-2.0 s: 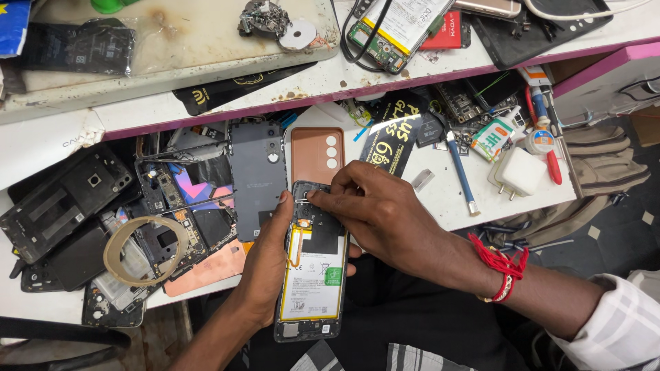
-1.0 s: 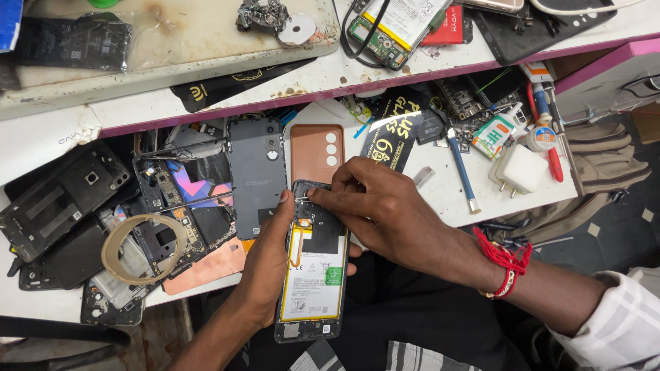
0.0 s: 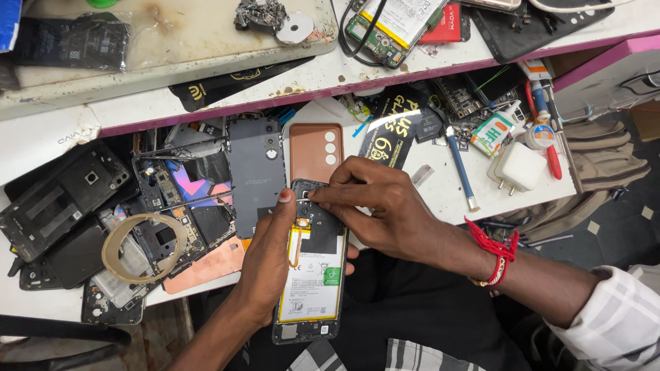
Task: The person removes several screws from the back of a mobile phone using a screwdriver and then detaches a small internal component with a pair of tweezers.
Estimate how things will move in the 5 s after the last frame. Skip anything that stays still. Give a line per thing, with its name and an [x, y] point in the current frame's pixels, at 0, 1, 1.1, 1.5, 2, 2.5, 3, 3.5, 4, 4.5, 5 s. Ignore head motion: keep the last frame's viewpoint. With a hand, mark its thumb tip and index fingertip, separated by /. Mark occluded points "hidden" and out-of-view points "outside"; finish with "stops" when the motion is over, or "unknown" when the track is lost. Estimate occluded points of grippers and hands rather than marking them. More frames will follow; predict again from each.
opened phone with exposed battery: [310, 262] [301, 251] [301, 252] [304, 259] [310, 260] [311, 261] [314, 265] [314, 264] [314, 265] [320, 265] [320, 266]
silver screwdriver with red cap: hidden [360, 181] [361, 180] [355, 172] [352, 176] [350, 181] [353, 181] [347, 187] [375, 173] [374, 218] [398, 154]
metal tweezers: [308, 200] [371, 152] [378, 148] stops
left hand: [284, 192]/[338, 225] [264, 189]/[318, 199] [262, 186]/[318, 196] [266, 191]/[311, 176] [272, 192]/[320, 177] [273, 192]/[319, 177] [281, 195]/[320, 184] [281, 195]/[327, 192] [282, 196]/[329, 195] [285, 200]/[339, 196] [277, 193]/[347, 198]
right hand: [328, 210]/[313, 197] [358, 192]/[353, 157] [359, 185]/[351, 148] [362, 173]/[368, 154] [360, 177]/[363, 158] [352, 192]/[355, 174] [343, 198]/[350, 149] [351, 199]/[341, 174] [383, 141]/[375, 128] [349, 162]/[342, 173] [388, 141]/[407, 118]

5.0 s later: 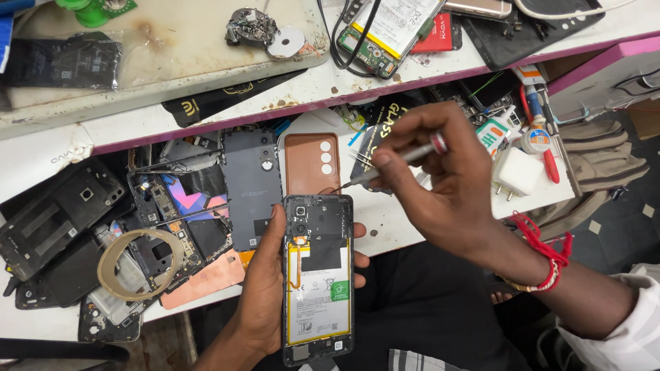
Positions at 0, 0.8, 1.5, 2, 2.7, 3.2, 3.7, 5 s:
opened phone with exposed battery: [318, 279] [316, 277] [314, 272] [311, 272] [314, 272] [318, 277] [317, 276] [306, 271]
silver screwdriver with red cap: [392, 165] [399, 171] [386, 172] [390, 170] [387, 188] [377, 186] [409, 185] hidden
left hand: [272, 207]/[343, 209] [269, 206]/[339, 204] [269, 205]/[334, 202] [265, 205]/[327, 192] [264, 205]/[336, 204] [272, 208]/[340, 197] [273, 209]/[343, 204] [256, 203]/[320, 194]
right hand: [381, 152]/[399, 129] [392, 152]/[408, 137] [361, 182]/[374, 156] [368, 176]/[385, 144] [369, 185]/[379, 156] [370, 189]/[383, 158] [409, 145]/[406, 116] [380, 174]/[386, 167]

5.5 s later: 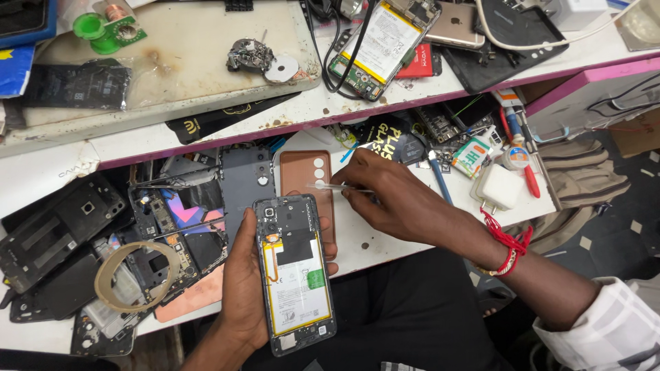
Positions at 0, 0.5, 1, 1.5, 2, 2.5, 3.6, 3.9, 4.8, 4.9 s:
metal tweezers: [338, 188] [320, 187] [321, 189] [321, 189] [320, 188] [322, 187] [317, 190] [316, 192] [309, 201] [310, 200]
right hand: [350, 197]/[340, 185] [347, 194]/[330, 181] [345, 196]/[331, 184] [344, 194]/[332, 184] [347, 193]/[332, 181] [347, 192]/[333, 182] [344, 197]/[325, 183] [339, 200]/[322, 188] [330, 209]/[311, 194] [332, 208]/[312, 192]

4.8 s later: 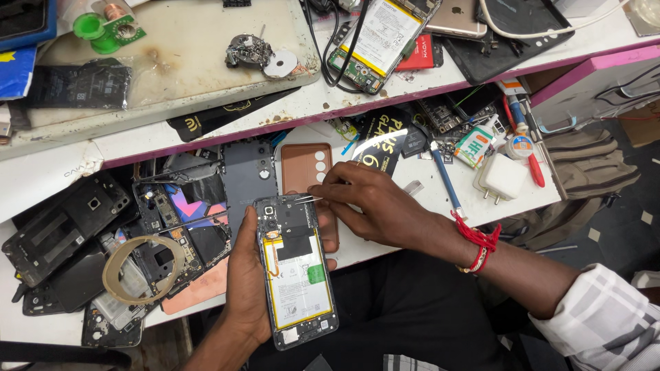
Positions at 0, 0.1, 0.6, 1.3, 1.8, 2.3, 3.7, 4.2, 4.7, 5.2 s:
opened phone with exposed battery: [296, 270] [297, 270] [297, 272] [285, 271] [306, 279] stops
metal tweezers: [310, 198] [311, 197] [310, 196] [322, 194] [302, 217] stops
left hand: [248, 209]/[311, 207] [247, 209]/[311, 206] [252, 209]/[314, 210] [236, 212]/[292, 212] [265, 214]/[322, 229] [270, 218]/[327, 237] [269, 220]/[327, 249] [274, 217]/[326, 247] [269, 217]/[325, 236] [272, 218]/[329, 244]
right hand: [331, 206]/[312, 191] [333, 205]/[313, 189] [336, 204]/[315, 191] [339, 198]/[322, 186] [325, 229]/[304, 210] [322, 231]/[302, 214] [316, 235]/[298, 219] [319, 232]/[302, 220] [317, 228]/[299, 214] [323, 231]/[297, 218]

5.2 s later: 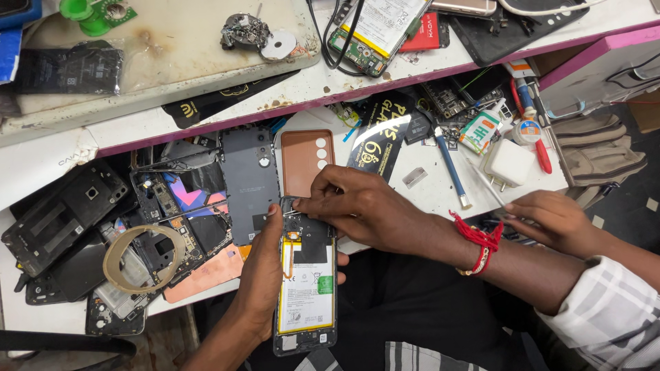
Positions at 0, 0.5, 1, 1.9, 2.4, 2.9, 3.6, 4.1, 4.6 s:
opened phone with exposed battery: [306, 275] [300, 289] stops
metal tweezers: [295, 210] [317, 220] [316, 213] [313, 214] [313, 214] [314, 217] stops
left hand: [269, 210]/[329, 235] [295, 212]/[340, 239] [291, 209]/[341, 232] [295, 210]/[340, 241] [296, 211]/[343, 241] stops
right hand: [322, 222]/[295, 209] [334, 225]/[319, 218] [337, 219]/[320, 208] [338, 222]/[318, 215] [343, 220]/[315, 214] [346, 220]/[317, 215] [341, 230]/[317, 221] stops

